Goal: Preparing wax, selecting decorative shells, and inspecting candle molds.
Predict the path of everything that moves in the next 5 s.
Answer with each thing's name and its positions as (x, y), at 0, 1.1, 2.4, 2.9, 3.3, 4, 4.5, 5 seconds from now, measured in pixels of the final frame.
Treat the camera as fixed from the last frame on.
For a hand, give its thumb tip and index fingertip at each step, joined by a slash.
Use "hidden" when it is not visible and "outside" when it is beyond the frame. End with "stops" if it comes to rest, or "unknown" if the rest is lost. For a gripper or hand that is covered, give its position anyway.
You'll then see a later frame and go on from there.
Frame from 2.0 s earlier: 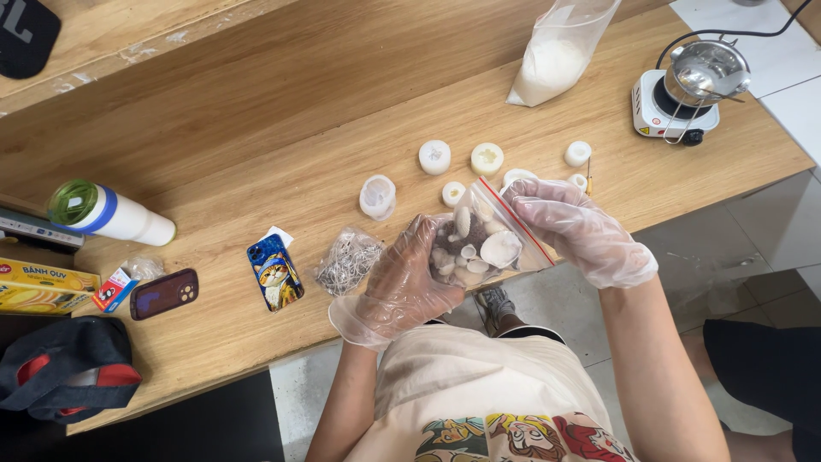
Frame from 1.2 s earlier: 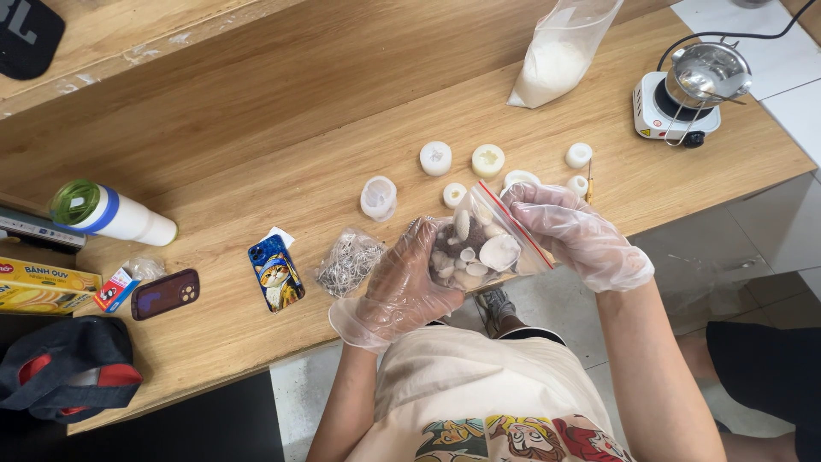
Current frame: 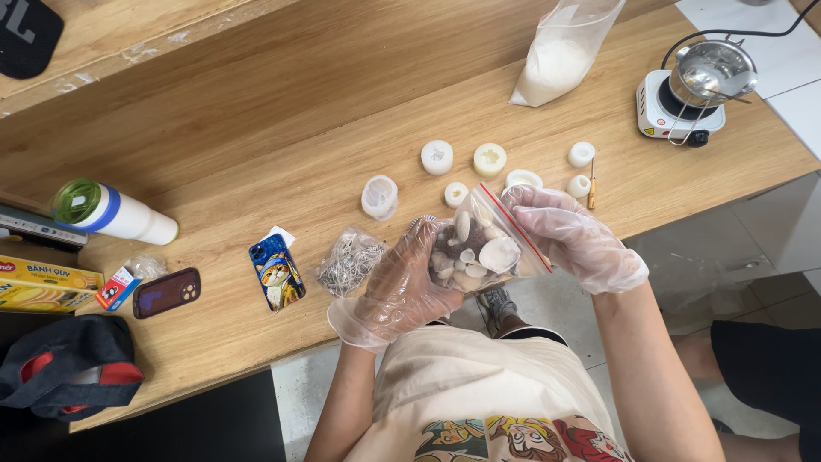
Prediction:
clear zip bag of seashells: (485, 244) (479, 252) (481, 261) (482, 265) (474, 261) (473, 262) (477, 271) (482, 275)
left hand: (460, 285)/(448, 225) (456, 295)/(437, 231) (450, 305)/(431, 242) (458, 303)/(446, 249) (453, 298)/(435, 238) (481, 238)/(482, 258) (473, 246)/(483, 274) (479, 263)/(485, 276)
right hand: (521, 212)/(498, 205) (520, 222)/(502, 216) (527, 239)/(513, 235) (522, 243)/(511, 241) (508, 257)/(499, 255) (475, 248)/(478, 267) (473, 265)/(490, 274) (481, 264)/(493, 276)

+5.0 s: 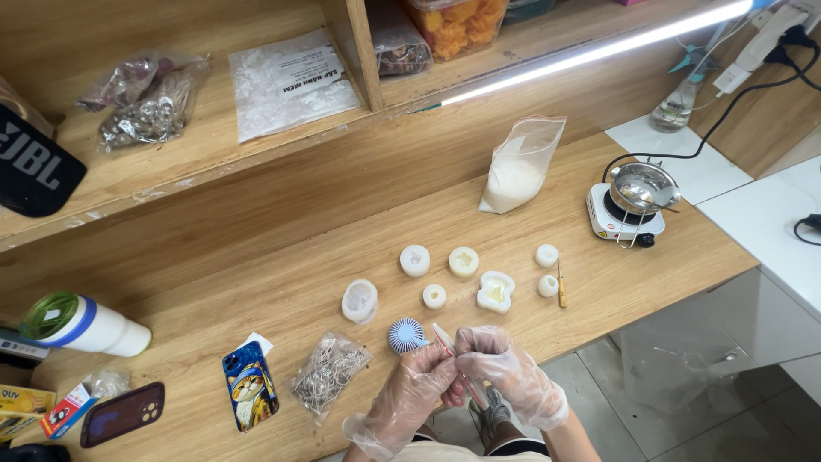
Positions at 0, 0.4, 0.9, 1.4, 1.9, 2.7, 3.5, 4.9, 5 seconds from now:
clear zip bag of seashells: (459, 372) (453, 379) (452, 366) (451, 366) (451, 341) (459, 350) (457, 351) (452, 354) (454, 357)
left hand: (456, 360)/(464, 372) (453, 368)/(455, 383) (449, 352)/(451, 369) (444, 346)/(444, 364) (431, 344)/(423, 355) (494, 375)/(441, 310) (484, 363)/(439, 317) (492, 375)/(434, 316) (489, 371)/(437, 318)
right hand: (457, 361)/(469, 373) (454, 393)/(452, 394) (467, 361)/(470, 381) (452, 355)/(452, 375) (476, 323)/(488, 332) (487, 349)/(491, 362) (465, 369)/(452, 337) (488, 367)/(466, 340) (477, 370)/(457, 340)

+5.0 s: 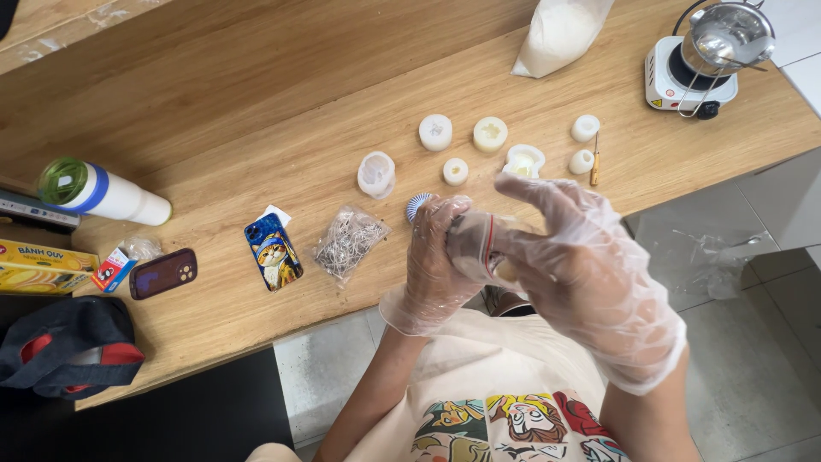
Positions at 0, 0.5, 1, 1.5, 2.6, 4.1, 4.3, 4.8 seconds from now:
left hand: (515, 264)/(461, 203) (515, 264)/(481, 215) (517, 260)/(475, 212) (519, 264)/(469, 213) (511, 258)/(472, 213) (505, 258)/(460, 210) (504, 258)/(456, 211) (502, 255)/(453, 212)
right hand: (504, 262)/(484, 228) (504, 245)/(507, 229) (505, 260)/(512, 226) (508, 241)/(520, 232) (516, 239)/(511, 214) (585, 182)/(565, 160) (578, 185)/(565, 173) (500, 264)/(490, 249)

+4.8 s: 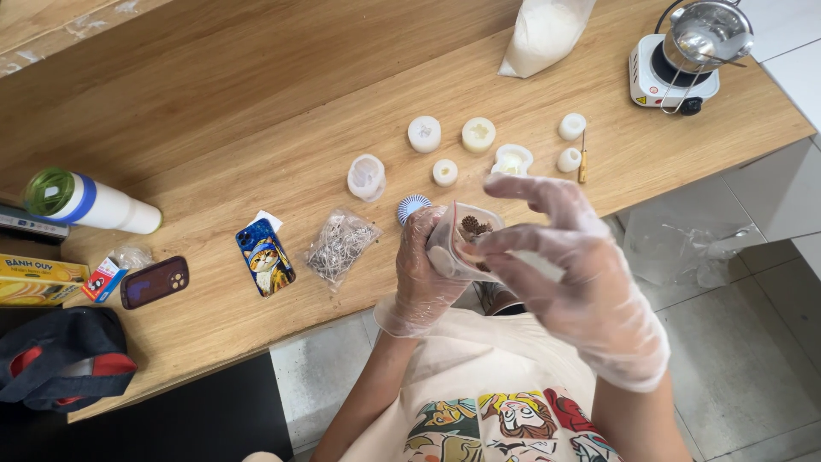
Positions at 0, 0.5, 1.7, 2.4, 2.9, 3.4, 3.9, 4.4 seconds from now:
clear zip bag of seashells: (462, 244) (463, 245) (460, 237) (456, 231) (455, 223) (449, 212) (452, 214) (461, 213)
left hand: (492, 255)/(442, 213) (478, 247)/(435, 215) (474, 239)/(438, 209) (494, 267)/(418, 194) (415, 211)/(421, 185) (415, 214)/(394, 173) (427, 221)/(395, 177) (430, 229)/(394, 177)
right hand: (487, 265)/(476, 250) (500, 237)/(489, 219) (488, 247)/(489, 228) (501, 235)/(473, 213) (501, 240)/(475, 217) (499, 204)/(487, 184) (489, 234)/(478, 217) (497, 221)/(493, 198)

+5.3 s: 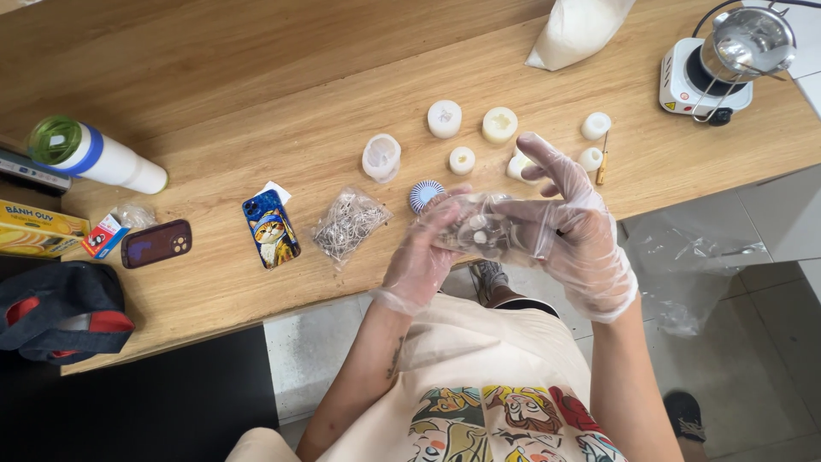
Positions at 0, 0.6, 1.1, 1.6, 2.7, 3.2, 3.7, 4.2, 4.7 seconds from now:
clear zip bag of seashells: (490, 227) (503, 222) (507, 224) (499, 225) (492, 232) (498, 232) (497, 237) (499, 226) (496, 228)
left hand: (449, 205)/(468, 191) (446, 210)/(473, 189) (452, 209)/(469, 200) (459, 211)/(474, 198) (438, 205)/(440, 177) (464, 212)/(455, 174) (458, 213)/(466, 182) (462, 207)/(465, 183) (462, 216)/(460, 196)
right hand: (506, 239)/(496, 201) (520, 216)/(518, 201) (529, 228)/(521, 205) (516, 215)/(508, 208) (506, 238)/(493, 210) (513, 237)/(505, 210) (513, 253)/(498, 227) (513, 236)/(501, 216) (510, 234)/(496, 202)

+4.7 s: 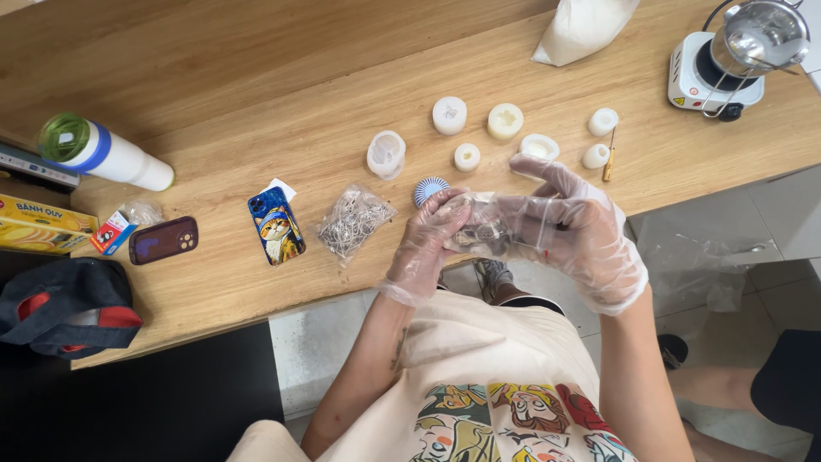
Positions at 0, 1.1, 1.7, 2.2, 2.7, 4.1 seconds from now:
clear zip bag of seashells: (498, 225) (486, 215) (469, 213) (485, 220) (494, 223) (490, 211)
left hand: (464, 212)/(462, 192) (464, 205)/(501, 204) (453, 203)/(493, 204) (456, 203)/(483, 200) (465, 207)/(474, 204) (453, 204)/(482, 213)
right hand: (512, 230)/(498, 198) (488, 190)/(497, 186) (449, 183)/(462, 183) (486, 216)/(492, 209) (515, 212)/(499, 209) (542, 158)/(538, 166)

